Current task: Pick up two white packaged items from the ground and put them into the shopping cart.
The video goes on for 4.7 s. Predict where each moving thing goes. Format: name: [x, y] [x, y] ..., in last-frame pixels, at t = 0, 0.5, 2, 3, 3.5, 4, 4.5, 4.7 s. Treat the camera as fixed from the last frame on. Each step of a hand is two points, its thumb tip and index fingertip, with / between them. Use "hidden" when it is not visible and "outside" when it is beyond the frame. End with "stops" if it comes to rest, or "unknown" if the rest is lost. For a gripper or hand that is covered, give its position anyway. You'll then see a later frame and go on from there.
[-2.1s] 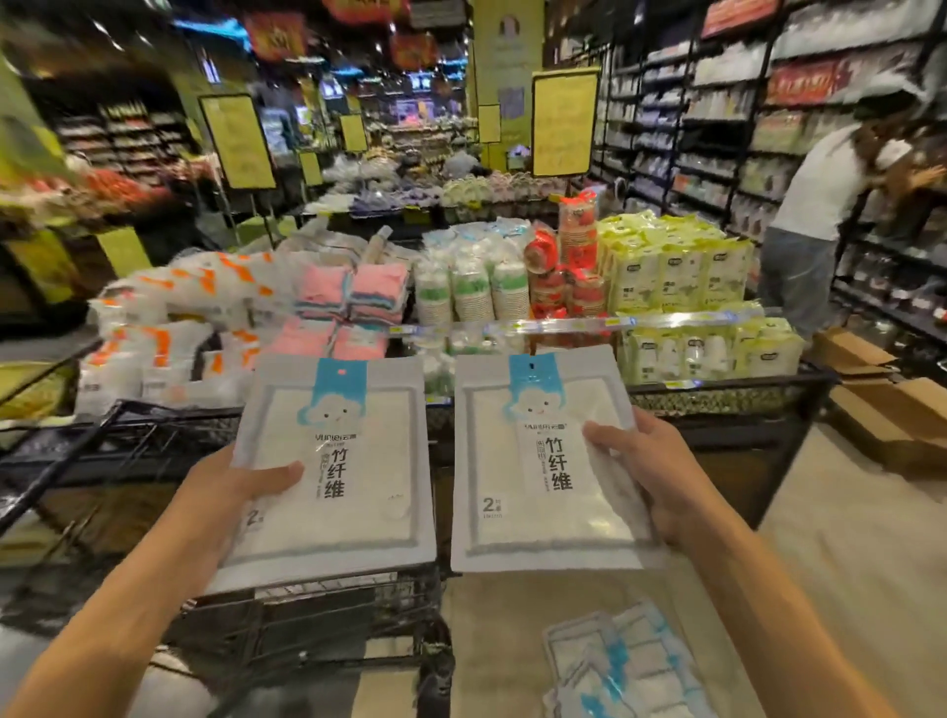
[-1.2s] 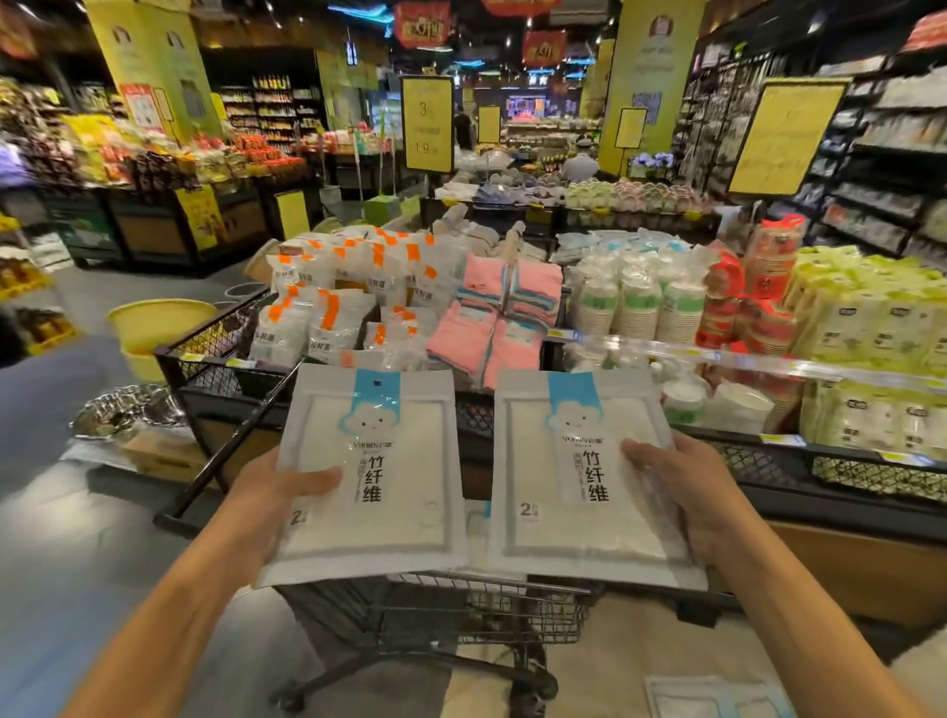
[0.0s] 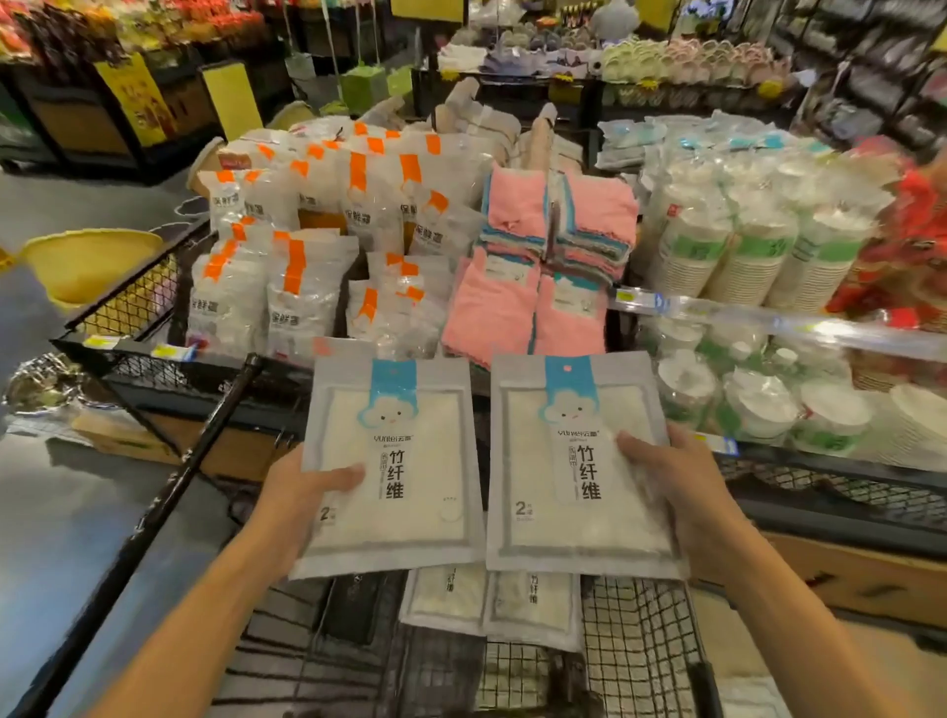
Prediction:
white cloth packet with blue tab: [391, 466] [431, 526] [456, 561] [512, 627] [512, 627] hidden hidden hidden
white cloth packet with blue tab: [580, 465] [546, 544] [526, 569] [613, 649] hidden hidden hidden hidden
left hand: [365, 474]/[358, 446] [412, 528]/[406, 506] [453, 540]/[439, 510] [692, 372]/[666, 318] outside unknown
right hand: [617, 441]/[614, 428] [573, 532]/[579, 522] [533, 554]/[565, 537] [798, 453]/[854, 405] outside unknown

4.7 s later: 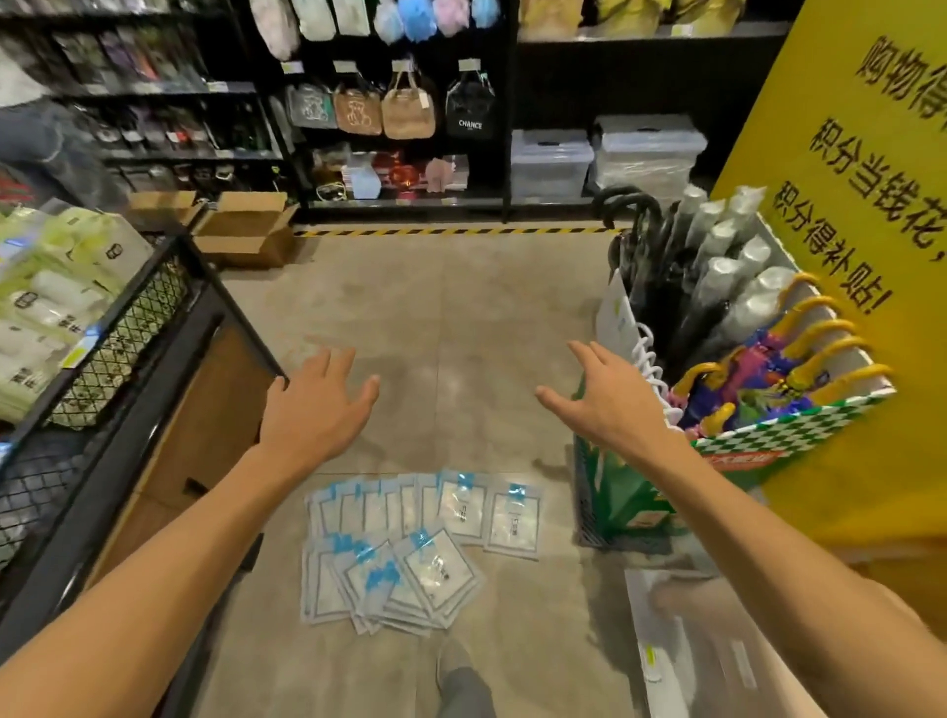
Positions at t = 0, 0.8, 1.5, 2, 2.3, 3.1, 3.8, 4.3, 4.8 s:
white cloth packet with blue tab: [440, 570] [440, 570] [440, 570] [434, 552] [440, 553] [434, 529] [317, 438] [55, 435] outside
white cloth packet with blue tab: [513, 521] [513, 521] [513, 521] [514, 517] [514, 517] [510, 503] [436, 392] [274, 327] outside
left hand: [375, 373]/[348, 342] [412, 490]/[393, 475] [438, 573]/[407, 584] [431, 560]/[407, 569] [437, 560]/[423, 562] [430, 537]/[427, 537] [311, 450]/[301, 443] [50, 458]/[25, 449] outside
right hand: [532, 386]/[573, 340] [525, 468]/[551, 445] [516, 526]/[545, 513] [509, 527]/[535, 519] [514, 527]/[521, 521] [517, 507]/[520, 499] [447, 391]/[448, 389] [289, 327]/[299, 323] outside

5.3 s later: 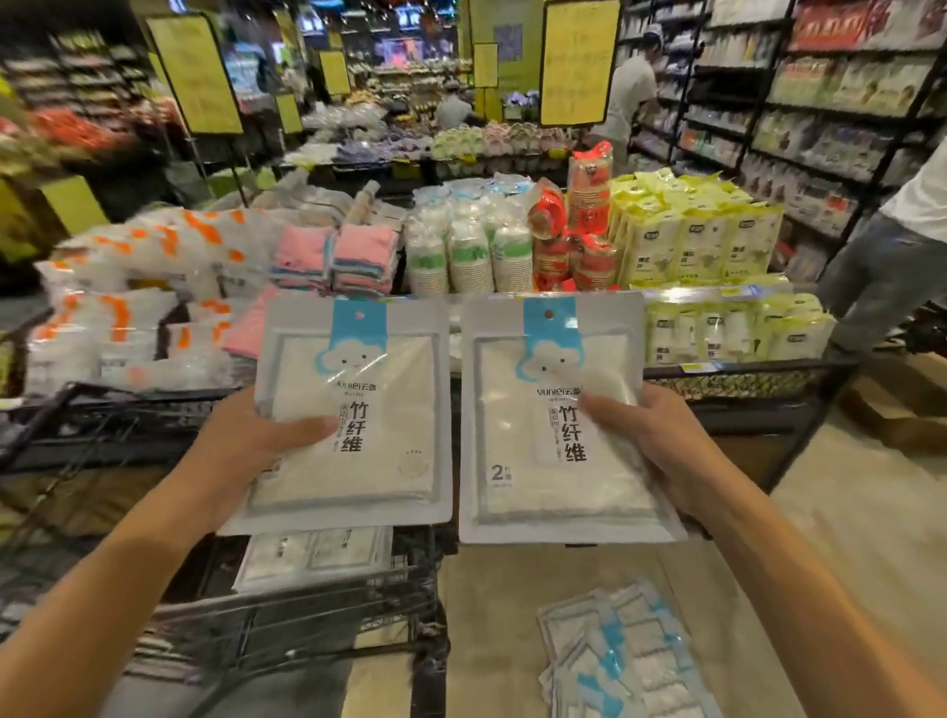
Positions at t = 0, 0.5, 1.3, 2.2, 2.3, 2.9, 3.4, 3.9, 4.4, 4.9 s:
white cloth packet with blue tab: [351, 416] [68, 530] outside [178, 438] [192, 448] [251, 501] [271, 517] [274, 520] [261, 500] [225, 439]
white cloth packet with blue tab: [562, 419] [393, 470] [223, 453] [303, 437] [308, 448] [339, 508] [351, 524] [345, 525] [327, 509] [312, 469]
left hand: [352, 426]/[337, 398] [91, 527]/[97, 503] [7, 478]/[14, 466] [172, 455]/[183, 462] [186, 466]/[194, 470] [249, 511]/[252, 515] [265, 528]/[265, 534] [270, 540]/[253, 528] [270, 509]/[261, 496] [256, 431]/[248, 416]
right hand: [581, 402]/[576, 400] [424, 437]/[425, 431] [272, 428]/[286, 429] [324, 430]/[329, 433] [329, 442]/[333, 444] [344, 502]/[358, 509] [356, 521]/[364, 520] [350, 521]/[378, 505] [341, 498]/[360, 468] [331, 431]/[355, 413]

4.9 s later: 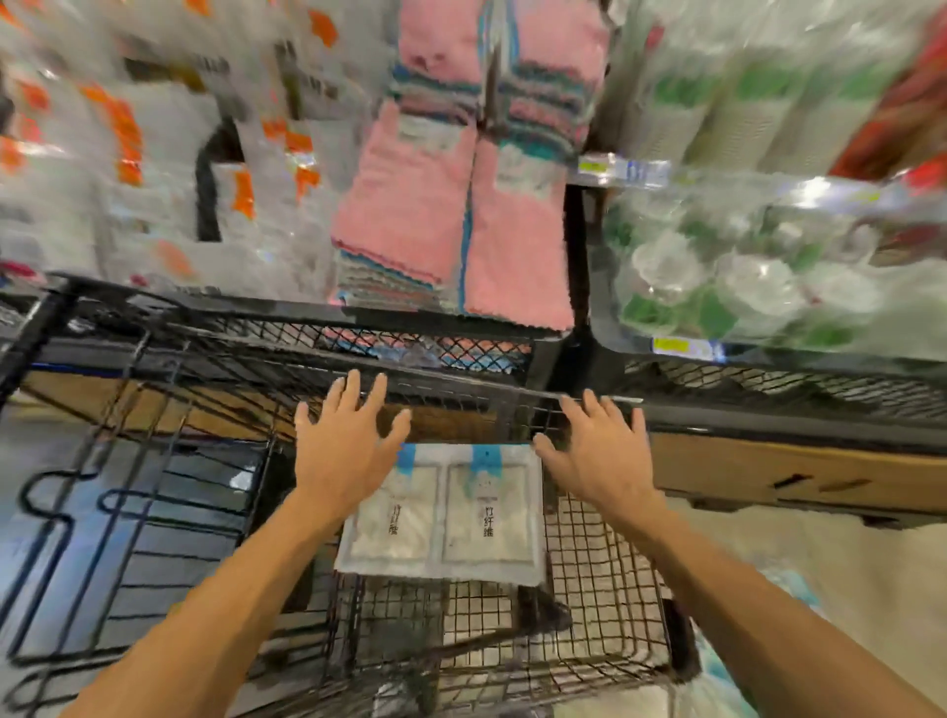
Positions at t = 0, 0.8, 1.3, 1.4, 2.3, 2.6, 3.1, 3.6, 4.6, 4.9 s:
left hand: [404, 413]/[380, 374] [778, 34]/outside unknown
right hand: [536, 431]/[563, 390] outside unknown

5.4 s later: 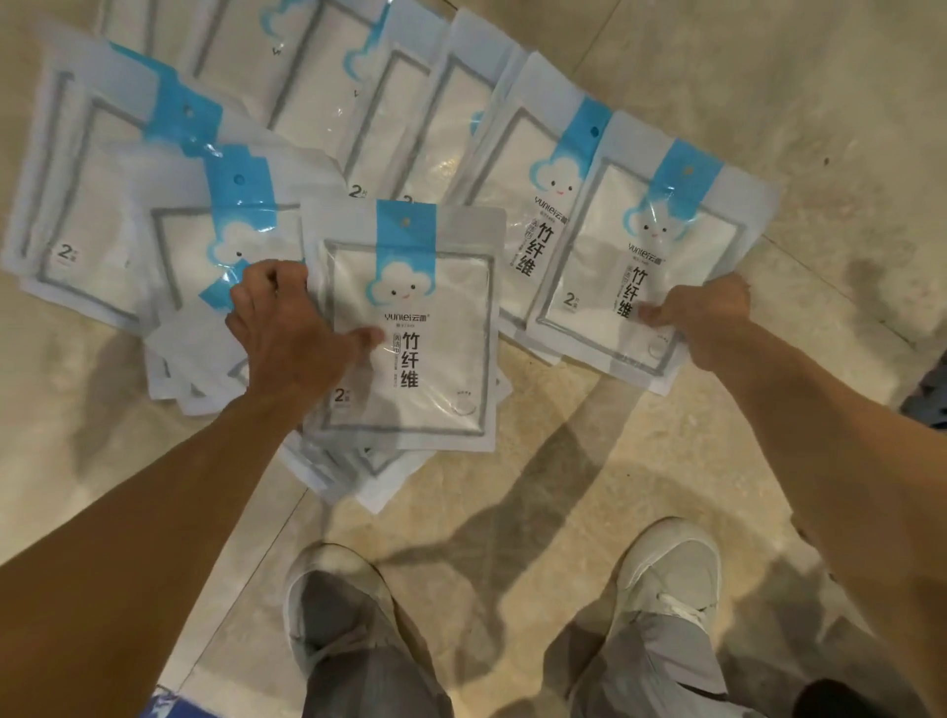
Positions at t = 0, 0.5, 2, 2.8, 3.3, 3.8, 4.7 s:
white cloth packet with blue tab: [407, 329] [406, 281] hidden hidden hidden hidden hidden
white cloth packet with blue tab: [648, 255] [626, 293] hidden hidden hidden hidden hidden
left hand: [383, 329]/[311, 282] [378, 276]/[360, 245] unknown
right hand: [650, 286]/[697, 279] [649, 305]/[652, 289] unknown

